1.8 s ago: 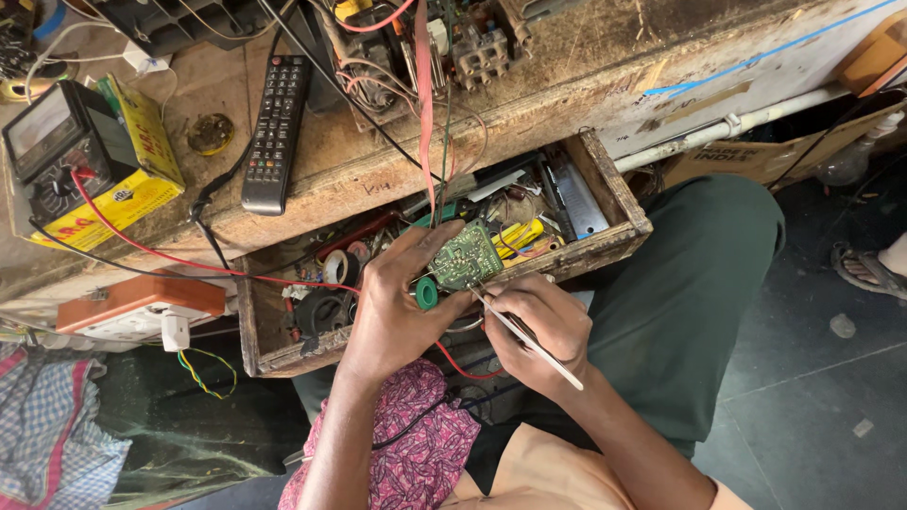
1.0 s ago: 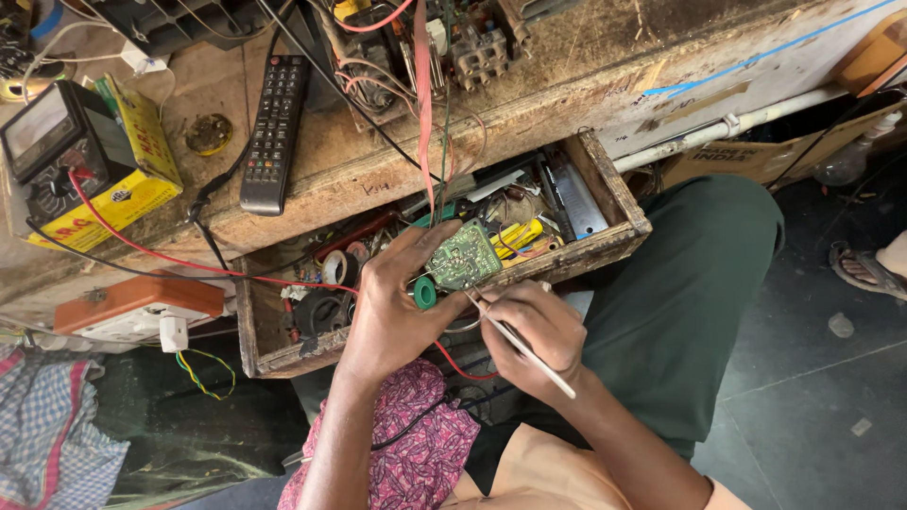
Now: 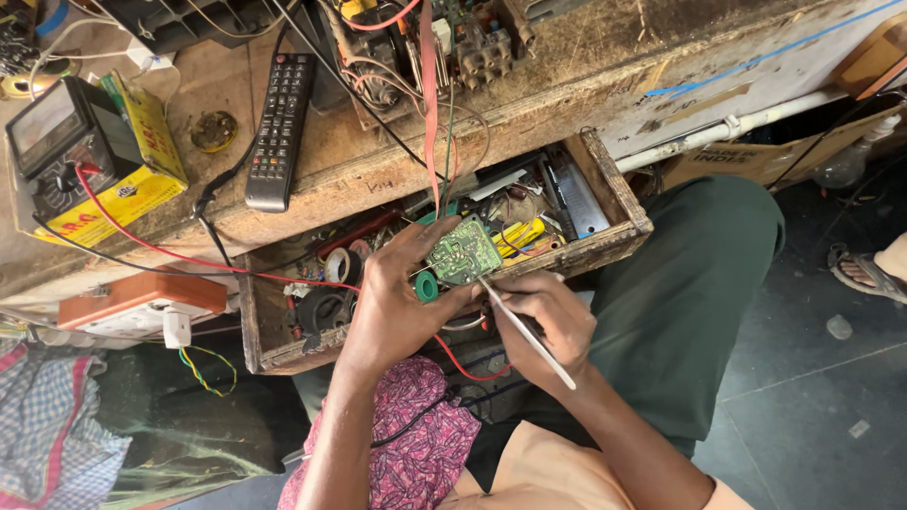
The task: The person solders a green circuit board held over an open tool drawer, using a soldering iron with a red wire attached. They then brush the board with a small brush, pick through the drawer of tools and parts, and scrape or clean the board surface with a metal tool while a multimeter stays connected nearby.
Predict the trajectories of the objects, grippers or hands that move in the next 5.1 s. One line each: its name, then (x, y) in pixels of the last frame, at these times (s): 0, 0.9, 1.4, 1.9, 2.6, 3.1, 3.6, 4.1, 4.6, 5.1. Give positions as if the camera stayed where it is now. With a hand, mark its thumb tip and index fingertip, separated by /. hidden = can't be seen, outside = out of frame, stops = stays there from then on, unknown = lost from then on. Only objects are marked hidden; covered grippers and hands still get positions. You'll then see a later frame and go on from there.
green circuit board: (463, 252) (463, 253) (466, 251) (465, 252) (319, 248) (318, 249) (402, 267) (409, 273) (430, 274) (437, 275)
green solder spool: (425, 286) (424, 287) (426, 286) (426, 286) (294, 298) (295, 297) (377, 304) hidden hidden hidden
slim metal tweezers: (529, 336) (530, 335) (537, 335) (522, 347) (504, 266) (493, 215) stops
purple and white toothbrush: hidden hidden hidden hidden outside outside outside outside (578, 265) (542, 279)
left hand: (471, 293)/(455, 218) (473, 294)/(458, 219) (473, 294)/(460, 216) (469, 295)/(458, 217) (351, 286)/(312, 212) (355, 293)/(313, 211) (415, 309)/(403, 227) (430, 312)/(416, 232) (450, 308)/(438, 233) (450, 311)/(443, 236)
right hand: (490, 297)/(504, 302) (491, 295)/(505, 298) (495, 293)/(509, 296) (484, 305)/(498, 305) (543, 224)/(537, 203) (515, 237)/(509, 207) outside outside (664, 223)/(659, 230) (616, 246)/(619, 248)

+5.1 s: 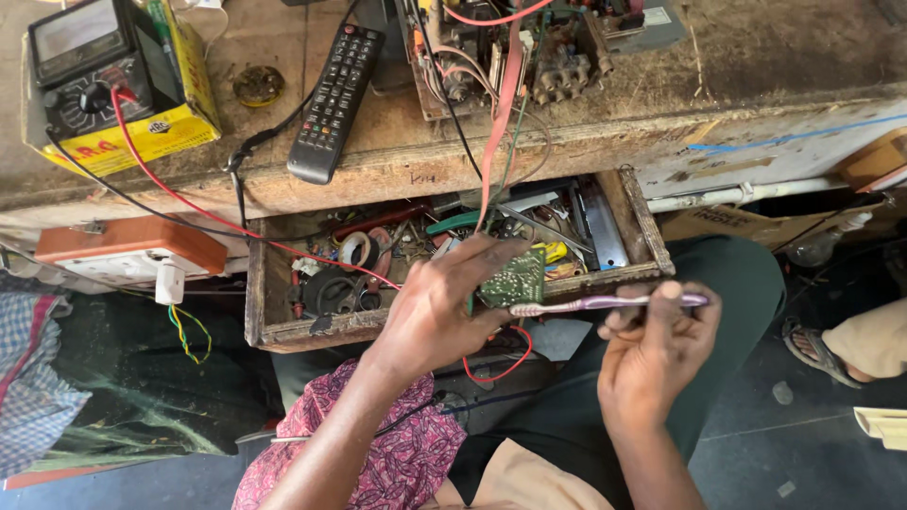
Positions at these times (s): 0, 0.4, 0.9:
green circuit board: (513, 279) (504, 278) (472, 306)
green solder spool: hidden (457, 308) (381, 309)
purple and white toothbrush: (609, 302) (666, 287) (545, 216)
left hand: (509, 317)/(525, 241) (506, 333)/(513, 236) (443, 314)/(415, 216)
right hand: (681, 283)/(678, 286) (731, 287)/(740, 288) (583, 273)/(585, 254)

